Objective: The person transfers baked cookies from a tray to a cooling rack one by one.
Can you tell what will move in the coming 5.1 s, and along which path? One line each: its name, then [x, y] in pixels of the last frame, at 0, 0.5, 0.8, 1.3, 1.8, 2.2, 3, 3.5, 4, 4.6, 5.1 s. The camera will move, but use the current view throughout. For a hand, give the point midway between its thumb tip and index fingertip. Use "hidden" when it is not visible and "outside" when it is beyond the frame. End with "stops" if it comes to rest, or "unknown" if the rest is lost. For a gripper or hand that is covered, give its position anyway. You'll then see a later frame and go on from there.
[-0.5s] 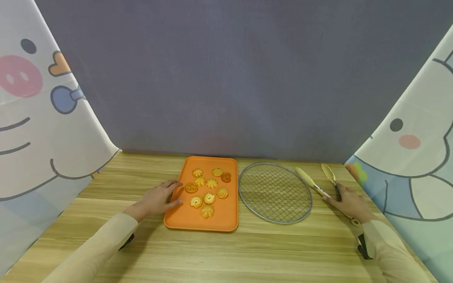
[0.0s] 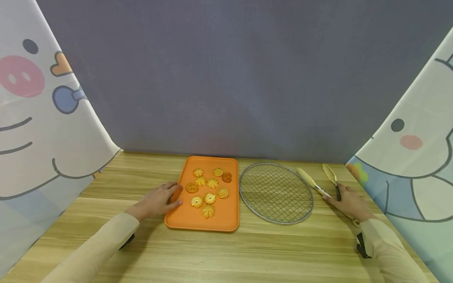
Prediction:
metal tongs with cream tips: [331, 191] [331, 191] [331, 191] [334, 190] [335, 186] [333, 181] [319, 182] [304, 183] [286, 185] [269, 188] [258, 191]
right hand: [336, 193] [335, 192] [336, 193] [340, 192] [342, 194] [340, 188] [325, 187] [308, 187] [292, 189] [273, 192] [262, 195]

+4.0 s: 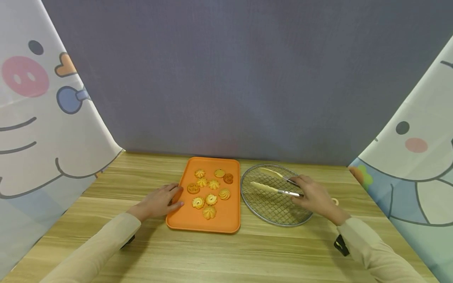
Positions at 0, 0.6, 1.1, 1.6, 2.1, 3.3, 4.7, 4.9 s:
metal tongs with cream tips: [288, 187] [271, 189] [260, 192] [256, 194] [256, 193] [270, 184] [286, 179] [286, 179]
golden swirl cookie: [225, 194] [225, 194] [225, 194] [225, 194] [225, 193] [239, 181] [258, 172] [258, 172]
right hand: [293, 191] [274, 194] [263, 196] [259, 198] [256, 197] [272, 188] [289, 183] [289, 183]

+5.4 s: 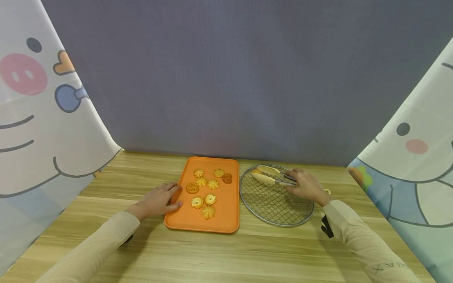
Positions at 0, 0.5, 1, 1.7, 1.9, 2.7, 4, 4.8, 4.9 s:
metal tongs with cream tips: [285, 179] [275, 180] [264, 180] [256, 180] [255, 180] [254, 178] [257, 178] [277, 177] [281, 177]
dark brown cookie: [227, 178] [227, 178] [227, 178] [227, 178] [227, 178] [227, 176] [229, 175] [249, 171] [252, 171]
right hand: [288, 182] [277, 183] [266, 183] [257, 183] [256, 182] [255, 181] [257, 181] [281, 180] [284, 180]

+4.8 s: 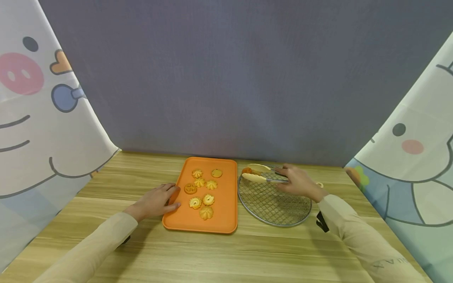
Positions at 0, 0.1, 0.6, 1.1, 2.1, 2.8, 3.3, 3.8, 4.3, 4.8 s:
metal tongs with cream tips: [275, 177] [279, 177] [290, 178] [295, 179] [295, 181] [281, 181] [266, 180] [251, 178] [245, 176] [242, 175]
dark brown cookie: [247, 171] [250, 171] [262, 171] [267, 171] [267, 173] stops
right hand: [278, 180] [282, 180] [295, 181] [299, 183] [300, 184] [286, 184] [268, 183] [253, 181] [247, 179] [243, 178]

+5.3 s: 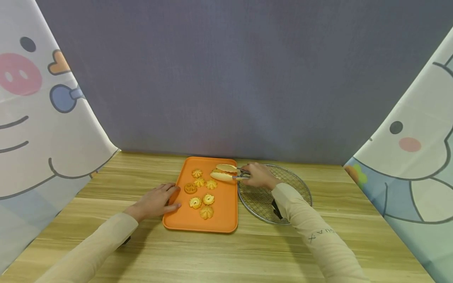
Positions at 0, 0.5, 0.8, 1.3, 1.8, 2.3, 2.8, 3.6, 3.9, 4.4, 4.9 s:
metal tongs with cream tips: [241, 175] [241, 174] [241, 172] [249, 172] [266, 174] [283, 176] [299, 178] [307, 182] [307, 183] [307, 182] [298, 181]
flat round golden cookie: [216, 171] [216, 171] [216, 169] [223, 169] [240, 170] [255, 169] [271, 169] [280, 172] stops
right hand: [241, 177] [241, 176] [241, 175] [249, 175] [268, 177] [286, 179] [303, 182] [313, 186] [313, 187] [313, 186] [304, 185]

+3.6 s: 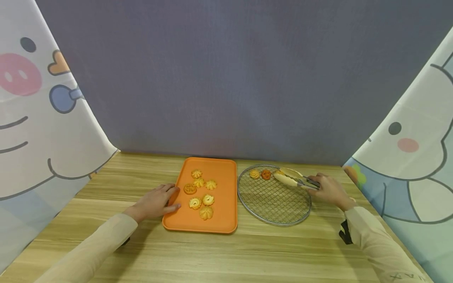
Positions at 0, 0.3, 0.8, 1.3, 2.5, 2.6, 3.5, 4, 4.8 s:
metal tongs with cream tips: [306, 182] [306, 184] [307, 183] [297, 182] [267, 186] [265, 185] [243, 186] [239, 185] [238, 185]
right hand: [312, 187] [312, 188] [312, 187] [303, 186] [271, 190] [269, 189] [245, 189] [239, 189] [237, 188]

